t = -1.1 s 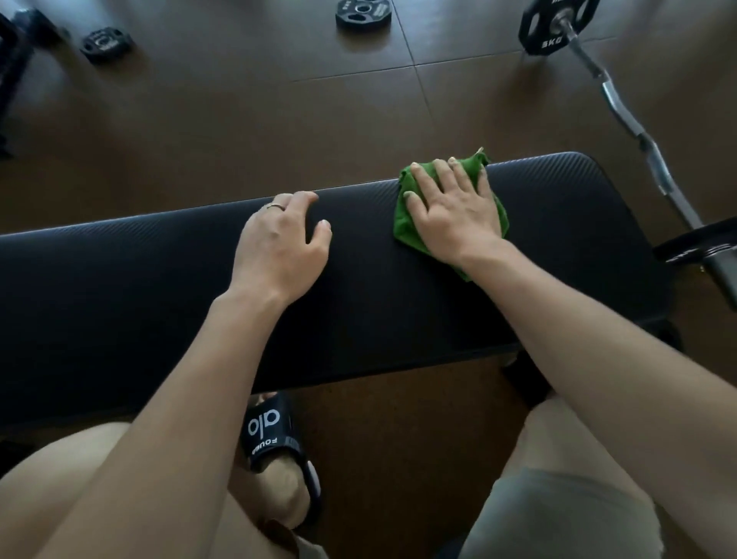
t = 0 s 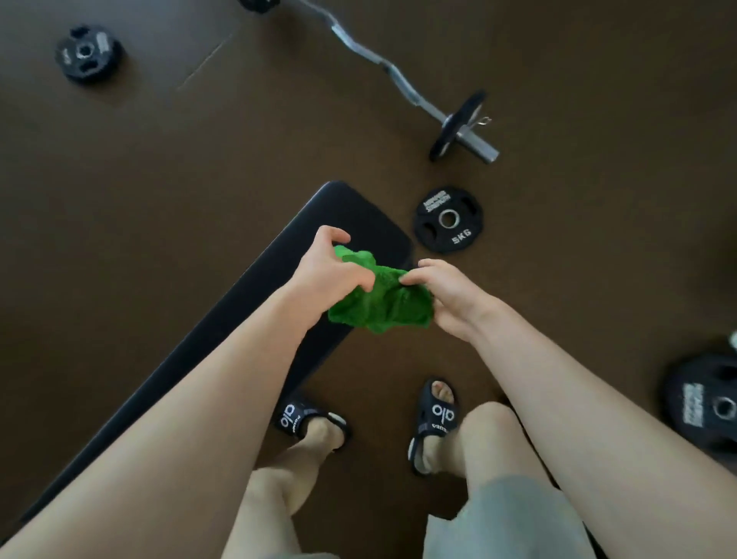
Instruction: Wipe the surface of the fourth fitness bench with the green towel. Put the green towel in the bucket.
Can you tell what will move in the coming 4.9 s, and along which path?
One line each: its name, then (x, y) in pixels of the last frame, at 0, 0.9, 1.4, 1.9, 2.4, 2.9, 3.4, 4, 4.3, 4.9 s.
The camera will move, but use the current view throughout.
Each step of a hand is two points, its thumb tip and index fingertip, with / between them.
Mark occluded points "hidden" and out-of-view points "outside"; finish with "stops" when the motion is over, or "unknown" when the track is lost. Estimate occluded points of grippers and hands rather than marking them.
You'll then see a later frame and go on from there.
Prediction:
green towel: (382, 300) outside outside hidden hidden hidden hidden hidden hidden hidden
left hand: (371, 284)/(353, 238) outside unknown
right hand: (395, 280)/(407, 261) outside outside unknown

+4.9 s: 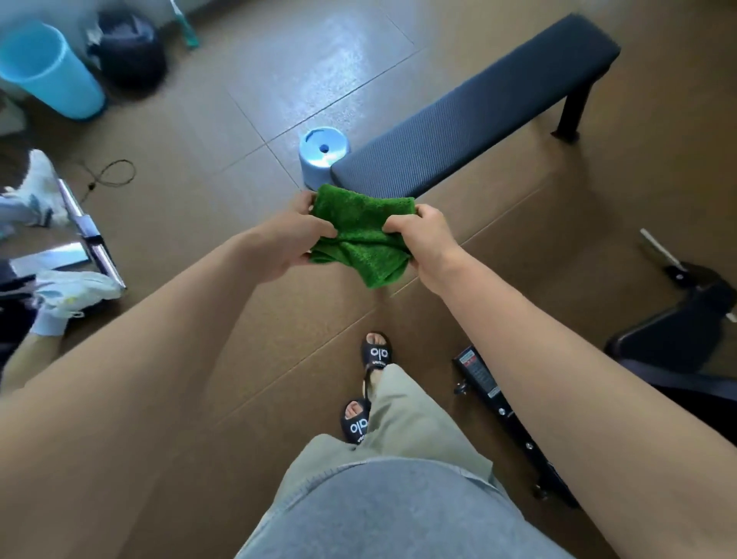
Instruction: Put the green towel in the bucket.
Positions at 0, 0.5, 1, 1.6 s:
green towel: (362, 234) (293, 96) (271, 72) (315, 136)
left hand: (331, 231)/(333, 199) (276, 79)/(274, 73) (261, 63)/(264, 62) (305, 127)/(311, 121)
right hand: (383, 230)/(387, 217) (304, 91)/(318, 83) (276, 68)/(288, 67) (322, 137)/(333, 139)

